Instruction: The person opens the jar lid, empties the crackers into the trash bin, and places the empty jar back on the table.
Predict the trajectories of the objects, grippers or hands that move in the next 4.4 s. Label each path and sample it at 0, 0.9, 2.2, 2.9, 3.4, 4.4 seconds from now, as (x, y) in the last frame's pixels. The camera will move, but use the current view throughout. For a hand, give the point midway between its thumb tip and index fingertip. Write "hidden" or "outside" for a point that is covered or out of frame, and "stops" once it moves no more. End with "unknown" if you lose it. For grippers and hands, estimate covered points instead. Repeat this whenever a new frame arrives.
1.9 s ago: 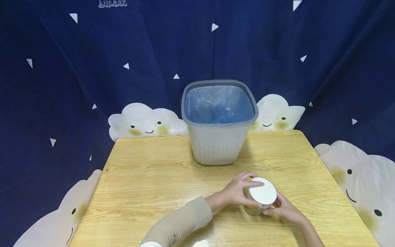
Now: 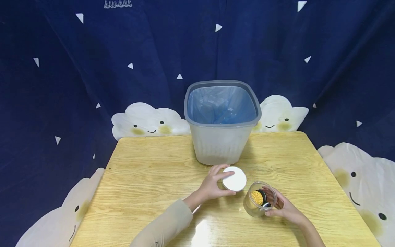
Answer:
white round jar lid: (234, 178) (216, 176) (196, 182) (192, 186) (190, 188) (189, 190)
left hand: (236, 183) (219, 180) (200, 186) (196, 190) (194, 191) (192, 193)

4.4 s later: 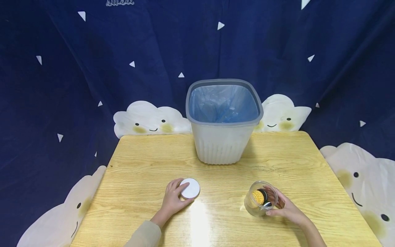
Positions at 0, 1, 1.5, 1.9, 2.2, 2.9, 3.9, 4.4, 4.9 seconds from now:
left hand: (193, 191) (193, 192) (193, 192) (192, 189) (189, 179) (178, 150) (174, 116) (181, 103) (188, 98)

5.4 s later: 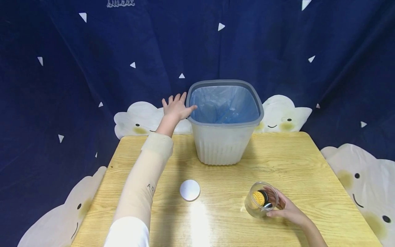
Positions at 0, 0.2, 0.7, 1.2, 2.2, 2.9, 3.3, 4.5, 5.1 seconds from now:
clear plastic jar: (262, 200) (262, 200) (262, 199) (262, 200) (261, 200) (262, 196) (265, 194) (279, 171) (285, 152)
yellow and dark crackers: (261, 198) (261, 198) (261, 198) (261, 198) (261, 198) (262, 193) (265, 191) (278, 170) (284, 152)
right hand: (268, 198) (268, 198) (268, 198) (267, 198) (266, 199) (267, 194) (269, 192) (283, 168) (288, 150)

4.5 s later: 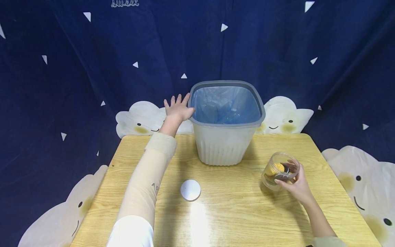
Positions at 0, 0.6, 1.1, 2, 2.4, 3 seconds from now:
clear plastic jar: (280, 172) (287, 153) (289, 136) (288, 120) (288, 115) (284, 108)
yellow and dark crackers: (280, 171) (285, 153) (288, 138) (286, 123) (286, 118) (284, 111)
right hand: (284, 169) (290, 151) (292, 137) (290, 121) (290, 116) (287, 108)

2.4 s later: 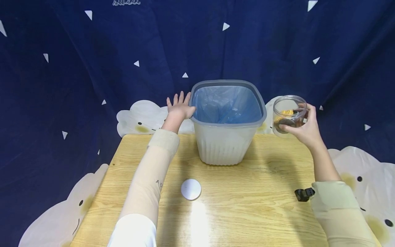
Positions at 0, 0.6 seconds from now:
right hand: (292, 116) (289, 108)

